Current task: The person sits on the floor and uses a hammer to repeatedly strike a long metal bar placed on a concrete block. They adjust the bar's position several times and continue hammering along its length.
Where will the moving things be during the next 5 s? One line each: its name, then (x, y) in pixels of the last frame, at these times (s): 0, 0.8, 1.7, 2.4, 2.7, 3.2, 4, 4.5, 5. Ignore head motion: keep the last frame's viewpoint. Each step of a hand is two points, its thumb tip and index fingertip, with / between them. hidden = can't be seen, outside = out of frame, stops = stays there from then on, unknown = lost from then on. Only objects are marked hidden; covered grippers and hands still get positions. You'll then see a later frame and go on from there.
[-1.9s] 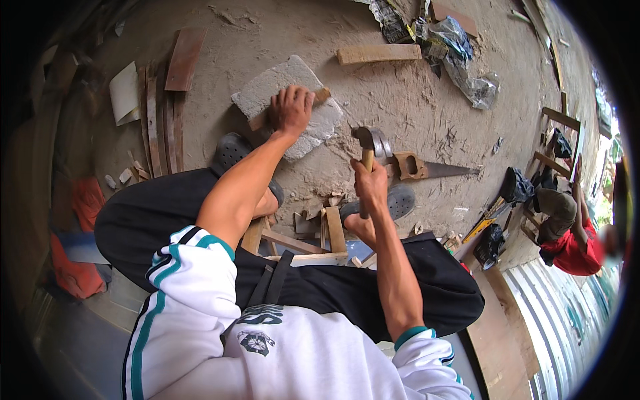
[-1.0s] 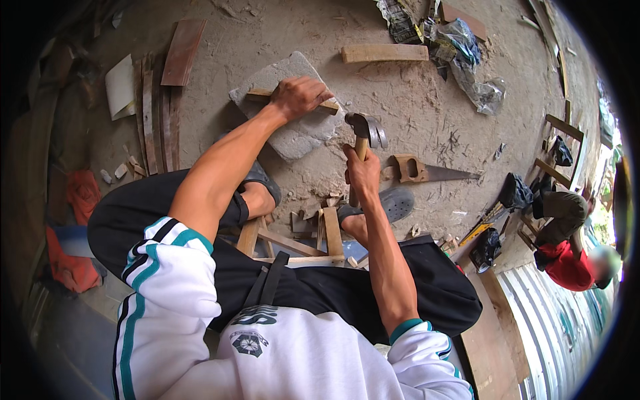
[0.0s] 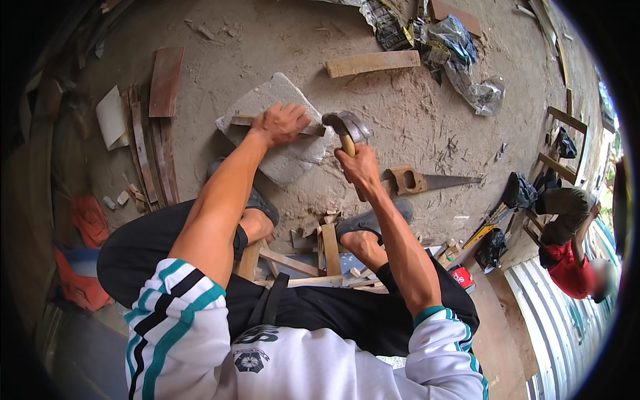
claw hammer with wooden handle: (349, 146) (352, 146) (357, 168) (320, 171) (362, 170) (335, 171) (319, 173) (308, 172) (328, 177)
left hand: (304, 127)/(299, 120) (298, 126)/(300, 122) (306, 147)/(298, 127) (290, 120)/(296, 105) (289, 120)/(298, 101) stops
right hand: (338, 151)/(345, 156) (343, 152)/(346, 151) (341, 168)/(342, 178) (308, 173)/(312, 184) (337, 165)/(336, 179) (321, 167)/(321, 180) (314, 183)/(322, 178) (308, 179)/(315, 175) (324, 186)/(329, 181)

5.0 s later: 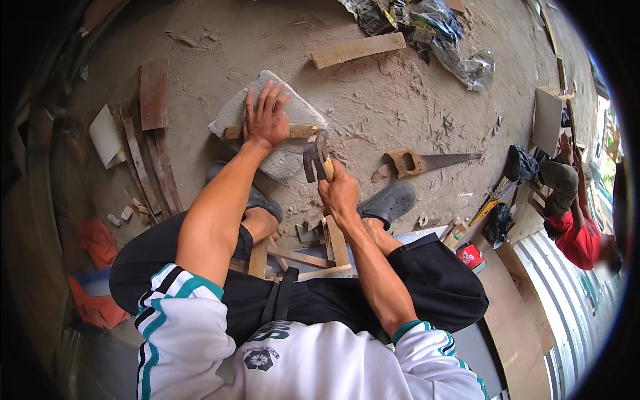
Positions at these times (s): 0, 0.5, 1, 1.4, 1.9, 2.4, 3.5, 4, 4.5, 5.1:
claw hammer with wooden handle: (326, 168) (339, 159) (353, 157) (337, 154) (340, 144) (343, 132) (431, 279) (402, 312) (430, 302) (422, 294)
short wooden bar with a dark side: (271, 131) (271, 132) (272, 131) (272, 129) (273, 125) (275, 122) (359, 195) (376, 318) (283, 227) (276, 213)
left hand: (282, 115)/(288, 95) (283, 116)/(288, 95) (285, 114)/(290, 93) (286, 112)/(290, 92) (286, 108)/(290, 87) (289, 105)/(292, 85) (374, 188)/(391, 176) (382, 327)/(399, 303) (310, 236)/(303, 220) (284, 227)/(289, 215)
right hand: (323, 178)/(327, 172) (328, 161)/(333, 156) (334, 153)/(337, 156) (321, 158)/(326, 165) (324, 148)/(329, 153) (325, 141)/(329, 147) (407, 282)/(411, 288) (381, 327)/(386, 311) (407, 305)/(413, 297) (395, 292)/(400, 283)

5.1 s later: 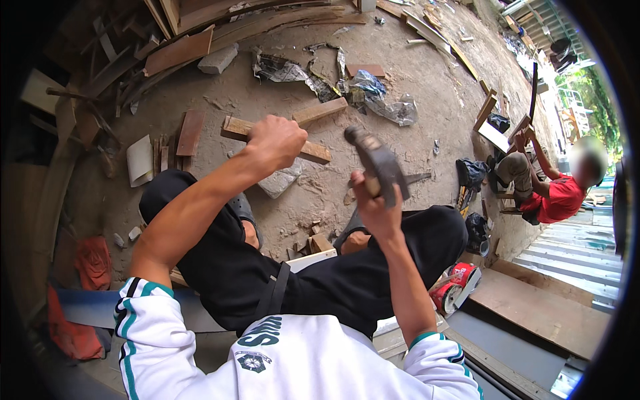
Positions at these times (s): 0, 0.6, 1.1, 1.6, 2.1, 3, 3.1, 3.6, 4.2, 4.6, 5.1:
claw hammer with wooden handle: (376, 180) (368, 178) (369, 180) (367, 184) (378, 192) (368, 202) (367, 204) (385, 205) (380, 192) (382, 184) (379, 184)
short wooden bar with a dark side: (277, 140) (275, 140) (279, 131) (264, 127) (300, 126) (336, 151) (340, 155) (352, 159) (353, 162) (351, 154) (341, 164)
left hand: (280, 147)/(283, 147) (279, 149)/(282, 147) (275, 141)/(278, 142) (281, 138)/(279, 133) (326, 128)/(306, 141) (353, 142)/(322, 160) (357, 147)/(323, 162) (369, 158)/(344, 168) (373, 156)/(339, 170) (369, 144)/(337, 168) (354, 146)/(333, 174)
right hand: (353, 173)/(358, 179) (349, 173)/(352, 175) (351, 189)/(355, 192) (360, 194)/(363, 197) (366, 196)/(368, 207) (359, 207)/(373, 223) (358, 211)/(370, 226) (378, 218)/(385, 227) (376, 203)/(387, 204) (374, 193)/(395, 189) (371, 188)/(401, 190)

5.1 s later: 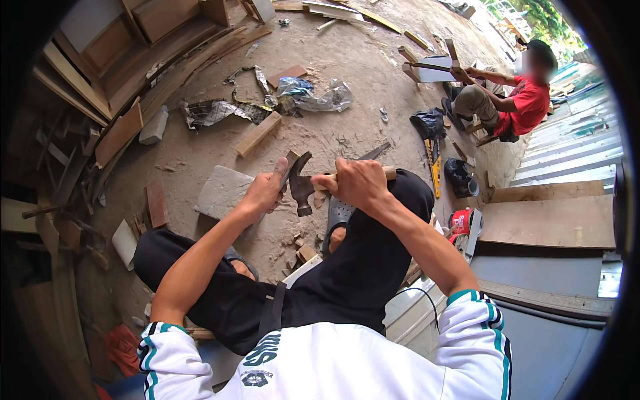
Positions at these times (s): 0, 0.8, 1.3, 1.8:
claw hammer with wooden handle: (321, 182) (304, 141) (319, 134) (304, 145)
short wooden bar with a dark side: (280, 180) (281, 196) (243, 179) (259, 197)
left hand: (283, 159)/(278, 191) (283, 157)/(288, 186) (228, 138)/(253, 170) (258, 154)/(273, 185)
right hand: (314, 190)/(346, 177) (302, 149)/(330, 157) (307, 146)/(326, 159) (286, 162)/(289, 163)

